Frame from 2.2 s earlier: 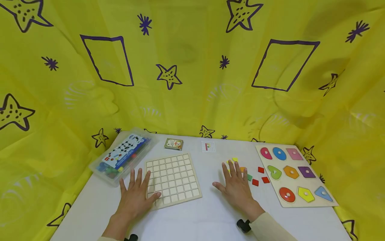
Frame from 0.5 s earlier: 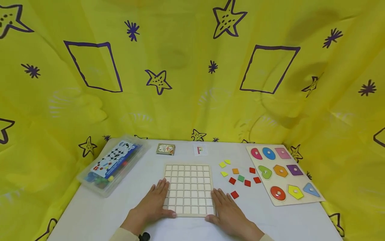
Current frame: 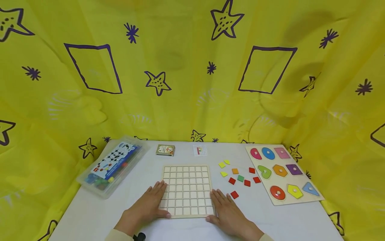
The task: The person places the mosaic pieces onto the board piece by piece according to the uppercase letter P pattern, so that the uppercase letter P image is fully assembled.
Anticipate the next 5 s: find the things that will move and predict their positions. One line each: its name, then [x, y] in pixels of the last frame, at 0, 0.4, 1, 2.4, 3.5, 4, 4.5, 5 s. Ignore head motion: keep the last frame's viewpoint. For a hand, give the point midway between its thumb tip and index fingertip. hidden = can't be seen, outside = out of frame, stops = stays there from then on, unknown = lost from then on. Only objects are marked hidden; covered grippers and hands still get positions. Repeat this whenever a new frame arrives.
right hand: [211, 208] [210, 207] [211, 207] [231, 173] [228, 174] [227, 175] [225, 177] [224, 179]

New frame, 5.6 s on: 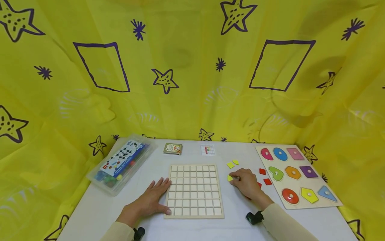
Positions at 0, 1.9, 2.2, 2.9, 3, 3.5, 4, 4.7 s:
yellow square tile: [230, 178] [220, 169] [211, 166] [201, 171] [200, 172] stops
right hand: [233, 179] [223, 169] [214, 167] [203, 172] [203, 173] [203, 175] [203, 174] [207, 171]

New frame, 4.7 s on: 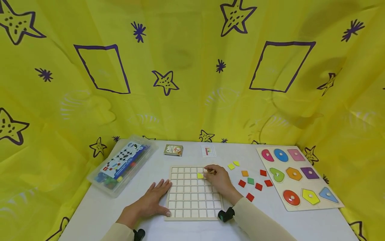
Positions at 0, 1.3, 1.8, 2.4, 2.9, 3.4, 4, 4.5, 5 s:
red square tile: [242, 183] [242, 183] [242, 183] [241, 182] [236, 180] stops
right hand: [207, 172] [246, 179] [245, 183] [243, 184] [238, 181] [237, 181] [251, 173] [245, 172] [249, 172]

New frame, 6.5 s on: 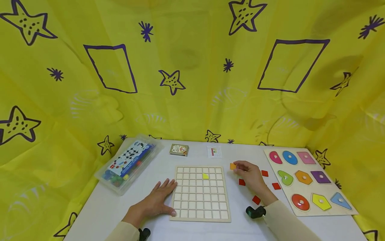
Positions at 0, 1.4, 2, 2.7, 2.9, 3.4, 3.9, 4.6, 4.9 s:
orange square tile: [233, 166] [200, 174] stops
right hand: [237, 167] [203, 175] [202, 176] [202, 176] [203, 175] [207, 171] [215, 169] [242, 173] [247, 178]

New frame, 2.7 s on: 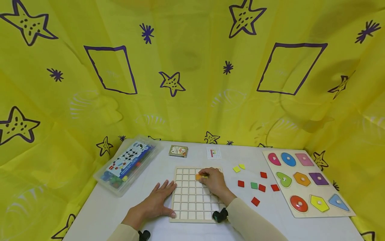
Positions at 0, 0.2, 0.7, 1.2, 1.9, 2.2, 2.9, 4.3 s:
right hand: [202, 178] [202, 177] [206, 172] [214, 170] [241, 174] [246, 179] [245, 184] [245, 178]

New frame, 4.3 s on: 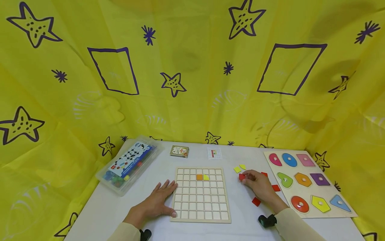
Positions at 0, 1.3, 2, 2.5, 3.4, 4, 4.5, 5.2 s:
red square tile: [242, 177] [218, 168] [202, 168] [198, 169] [195, 170] [193, 175] stops
right hand: [246, 178] [222, 168] [206, 169] [201, 170] [198, 172] [196, 177] stops

